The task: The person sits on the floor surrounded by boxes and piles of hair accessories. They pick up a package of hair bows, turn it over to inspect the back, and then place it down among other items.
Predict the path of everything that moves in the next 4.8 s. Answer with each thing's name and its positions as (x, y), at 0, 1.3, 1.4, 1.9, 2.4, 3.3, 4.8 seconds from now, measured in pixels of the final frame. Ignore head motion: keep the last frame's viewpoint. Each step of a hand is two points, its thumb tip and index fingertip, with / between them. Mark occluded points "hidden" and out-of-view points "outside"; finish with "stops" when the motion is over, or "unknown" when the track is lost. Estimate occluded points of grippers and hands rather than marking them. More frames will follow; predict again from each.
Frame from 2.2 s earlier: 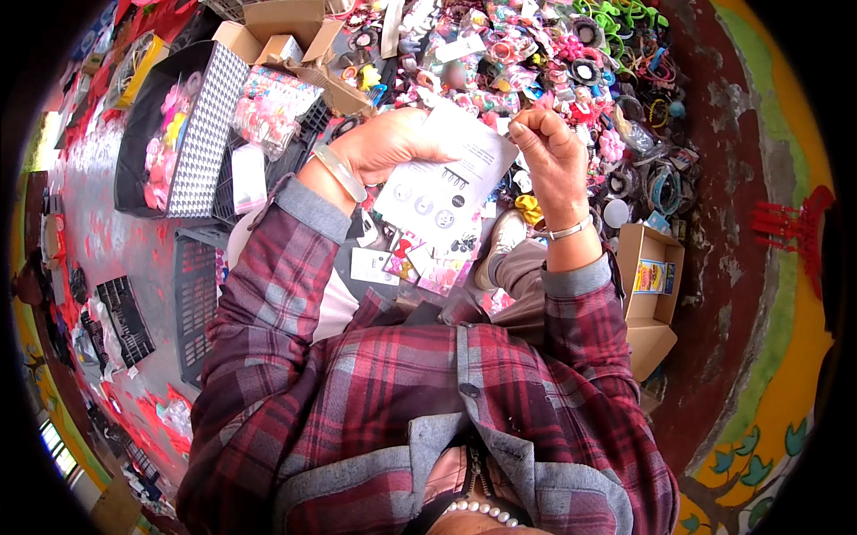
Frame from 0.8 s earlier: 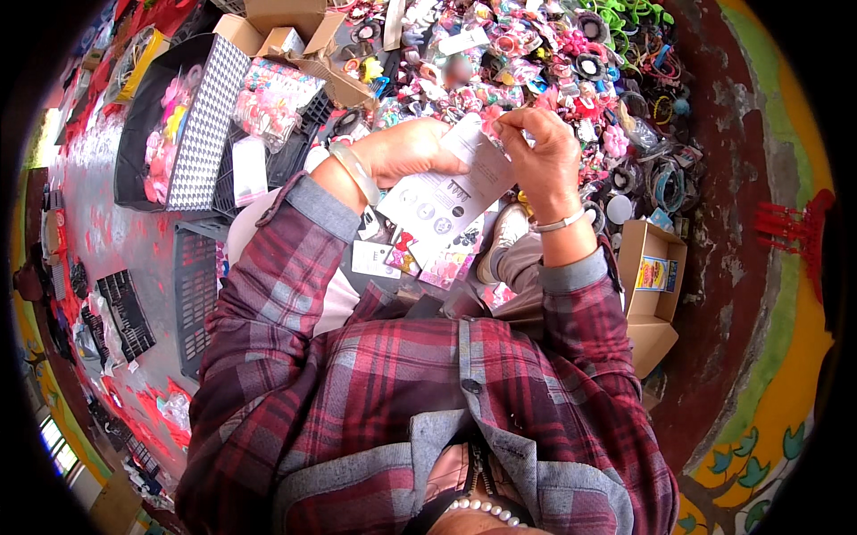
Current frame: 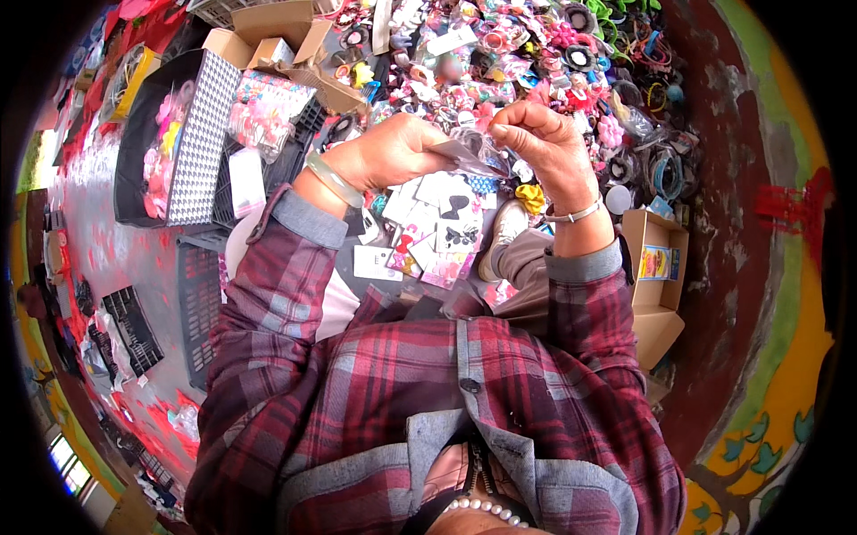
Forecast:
white and pink card in clear plastic sleeve: (466, 154) (450, 111) (448, 111) (438, 94) (463, 95) (421, 83) (441, 109)
gold glitter bow: hidden hidden hidden (464, 97) (506, 98) (462, 112) hidden
red glitter bow: hidden hidden hidden (411, 59) (471, 72) (426, 57) (456, 93)
magenta glitter bow: hidden hidden hidden hidden hidden (395, 48) (426, 87)
left hand: (447, 168)/(463, 165) (427, 118)/(454, 97) (425, 114)/(454, 94) (424, 113)/(454, 89) (452, 125)/(448, 53) (402, 69)/(428, 65) (403, 72)/(419, 64)
right hand: (495, 131)/(493, 127) (491, 131)/(485, 104) (491, 133)/(484, 105) (483, 137)/(488, 96) (525, 128)/(521, 99) (464, 151)/(437, 115) (486, 165)/(461, 112)

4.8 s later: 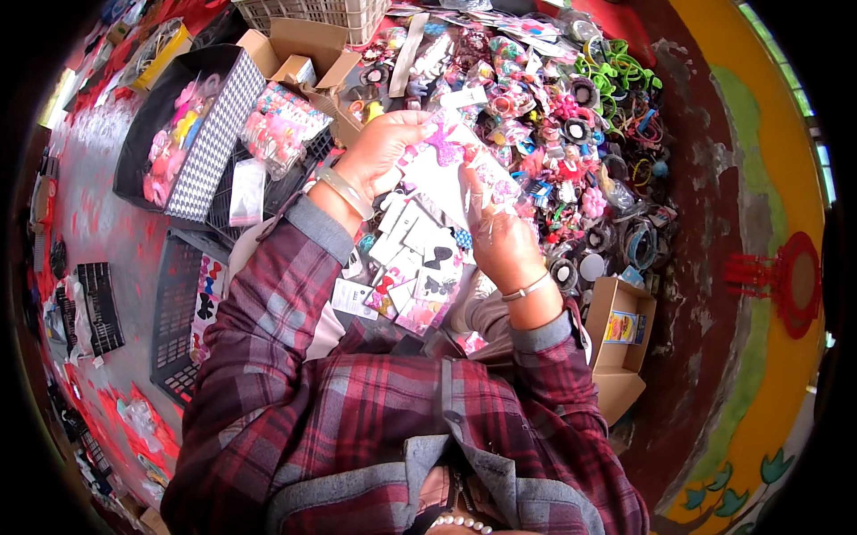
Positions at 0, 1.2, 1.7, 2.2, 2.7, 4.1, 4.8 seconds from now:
light pink glitter bow: hidden hidden (505, 166) (496, 150) (495, 170) hidden hidden
red glitter bow: (469, 154) (464, 160) (464, 139) (457, 122) (462, 135) (471, 156) (467, 151)
magenta glitter bow: (443, 143) (439, 157) (438, 140) (431, 123) (440, 136) (449, 146) (451, 153)
left hand: (427, 126)/(442, 121) (428, 139)/(438, 134) (427, 128)/(441, 122) (413, 114)/(426, 106) (430, 125)/(439, 115) (437, 136)/(453, 121) (451, 138)/(467, 130)
right hand: (482, 223)/(469, 172) (494, 227)/(472, 185) (514, 221)/(509, 186) (500, 211)/(486, 196) (492, 199)/(498, 196) (506, 206)/(483, 190) (493, 211)/(484, 167)

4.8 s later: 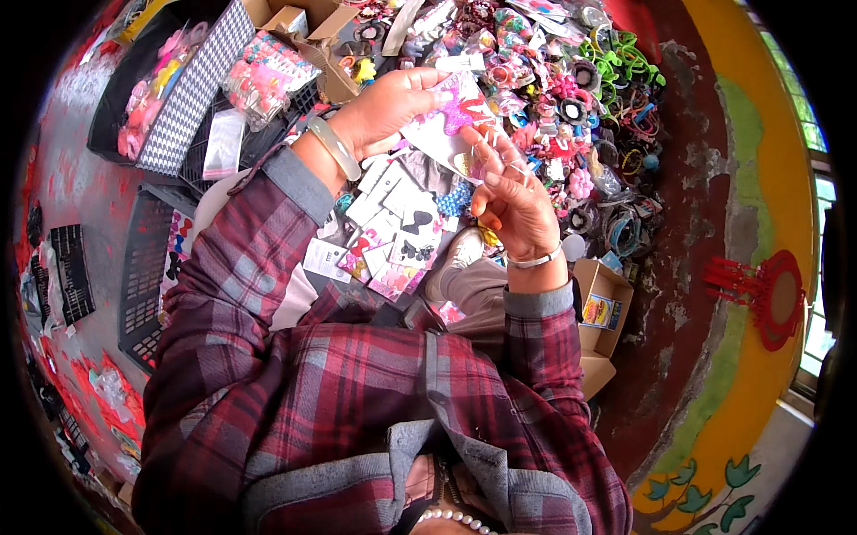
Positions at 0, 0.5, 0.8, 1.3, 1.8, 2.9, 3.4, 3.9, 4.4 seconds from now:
white and pink card in clear plastic sleeve: (455, 127) (455, 131) (460, 134) (469, 129) (466, 132) (475, 138) stops
red glitter bow: (470, 111) (465, 106) (470, 108) (479, 112) (477, 115) (489, 125) (489, 129) (482, 126) (486, 143)
magenta glitter bow: (453, 111) (450, 114) (452, 119) (454, 118) (456, 125) (465, 137) (467, 136) (463, 135) (458, 153)
left hand: (455, 96)/(471, 90) (443, 88)/(458, 95) (446, 100)/(465, 103) (450, 91)/(471, 89) (453, 105)/(472, 85) (464, 116)/(483, 103) (467, 112)/(486, 103) (464, 106)/(482, 101) (463, 118)/(479, 102)
right hand: (493, 177)/(485, 131) (512, 160)/(492, 134) (519, 159)/(495, 135) (531, 154)/(501, 137) (537, 154)/(507, 135) (531, 162)/(493, 146) (522, 161)/(492, 153) (519, 163)/(492, 156) (512, 167)/(486, 170)

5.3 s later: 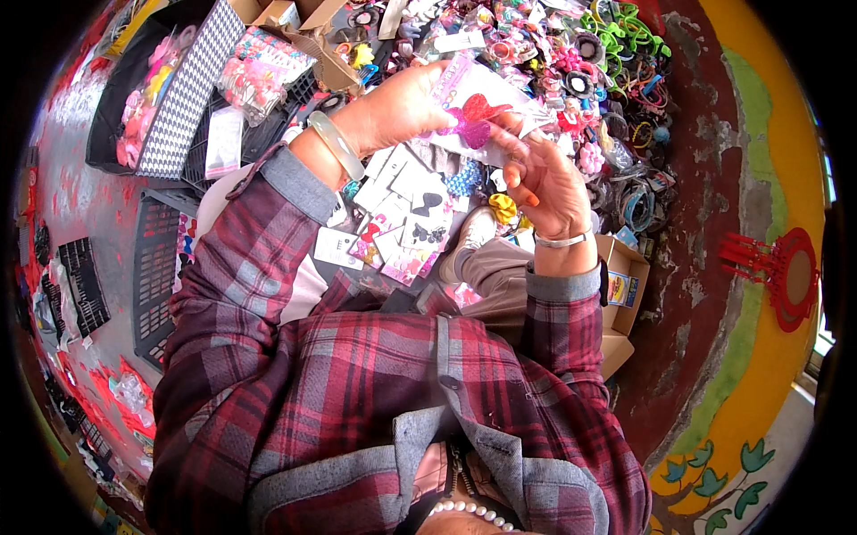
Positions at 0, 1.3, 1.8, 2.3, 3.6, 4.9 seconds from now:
red glitter bow: (485, 110) (481, 88) (479, 105) (481, 104) (480, 102) (488, 98)
left hand: (463, 119)/(480, 86) (457, 113)/(476, 88) (456, 117)/(472, 99) (455, 127)/(472, 110) (459, 123)/(473, 106) (456, 116)/(472, 98)
right hand: (543, 132)/(505, 120) (547, 131)/(524, 110) (538, 133)/(513, 124) (543, 126)/(520, 116) stops

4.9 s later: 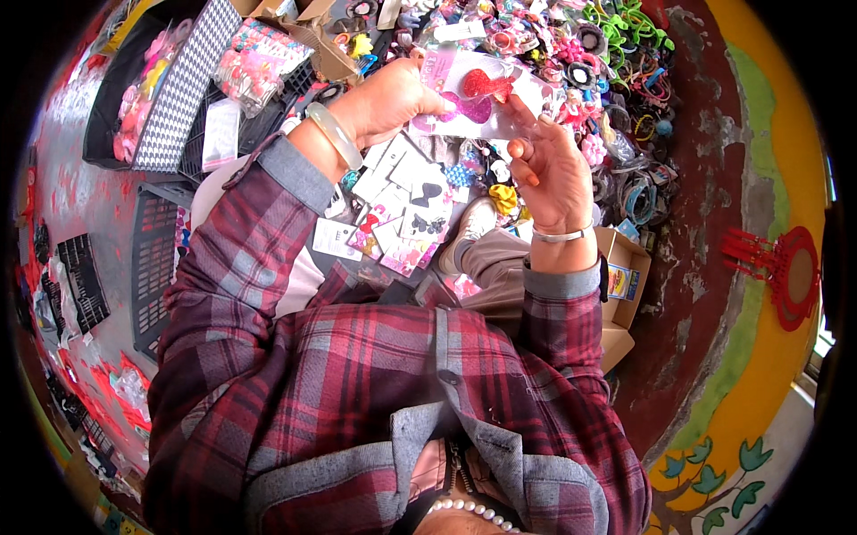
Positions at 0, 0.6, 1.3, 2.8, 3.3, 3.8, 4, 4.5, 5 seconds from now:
white and pink card in clear plastic sleeve: (477, 96) (471, 102) (460, 63) (456, 62) (474, 69) (470, 65) (464, 58) (456, 46) (461, 58)
gold glitter bow: hidden hidden hidden (594, 89) (578, 76) (568, 75) (567, 76) (559, 86) (549, 82)
light pink glitter bow: hidden hidden hidden (617, 106) (602, 97) (594, 95) (594, 95) (586, 99) (581, 97)
red glitter bow: (487, 86) (474, 81) (435, 36) (427, 37) (450, 48) (441, 41) (435, 36) (424, 25) (437, 38)
magenta glitter bow: (465, 108) (462, 118) (437, 77) (432, 83) (452, 92) (446, 87) (443, 81) (435, 71) (442, 85)
left hand: (454, 104)/(471, 86) (458, 115)/(474, 101) (425, 41)/(442, 38) (421, 42)/(443, 36) (442, 50)/(461, 46) (429, 44)/(451, 38) (426, 39)/(448, 34) (417, 30)/(440, 25) (427, 42)/(448, 37)
right hand: (549, 119)/(523, 111) (546, 118)/(514, 104) (600, 120)/(589, 102) (609, 106)/(605, 112) (597, 99)/(591, 108) (588, 98)/(587, 109) (588, 98)/(586, 109) (581, 101)/(576, 110) (574, 102)/(571, 111)

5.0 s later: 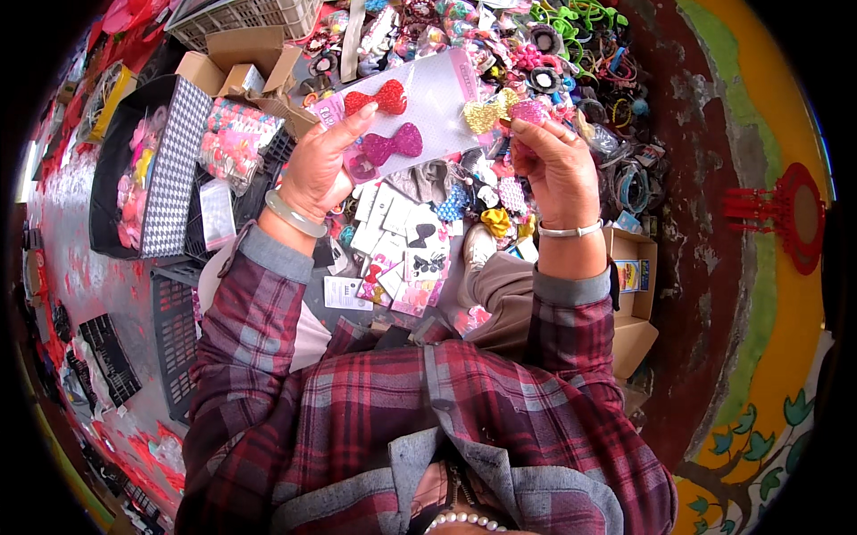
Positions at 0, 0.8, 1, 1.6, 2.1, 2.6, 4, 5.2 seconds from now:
white and pink card in clear plastic sleeve: (402, 114) (395, 106) (402, 114) (415, 130) (411, 127) (408, 122) (420, 135) (415, 135)
gold glitter bow: (491, 111) (475, 102) (483, 117) (464, 147) (454, 146) (450, 140) (457, 156) (450, 154)
light pink glitter bow: (526, 116) (548, 155) (545, 156) (536, 158) (529, 160) (534, 134) (479, 126) (466, 104)
red glitter bow: (375, 100) (365, 93) (374, 100) (388, 111) (385, 109) (379, 106) (395, 117) (392, 114)
magenta glitter bow: (391, 144) (386, 135) (393, 143) (400, 157) (396, 155) (393, 152) (401, 163) (396, 163)
left hand: (365, 108)/(386, 95) (356, 101)/(379, 87) (368, 106)/(390, 90) (381, 119)/(395, 106) (377, 115)/(394, 102) (371, 113)/(389, 99) (386, 124)/(400, 114) (381, 120)/(396, 112)
right hand: (521, 124)/(521, 134) (543, 121)/(539, 99) (525, 119)/(519, 116) (502, 136)/(502, 137) (526, 123)/(513, 114) (543, 121)/(534, 107) (514, 129)/(511, 126) (509, 128)/(505, 128)

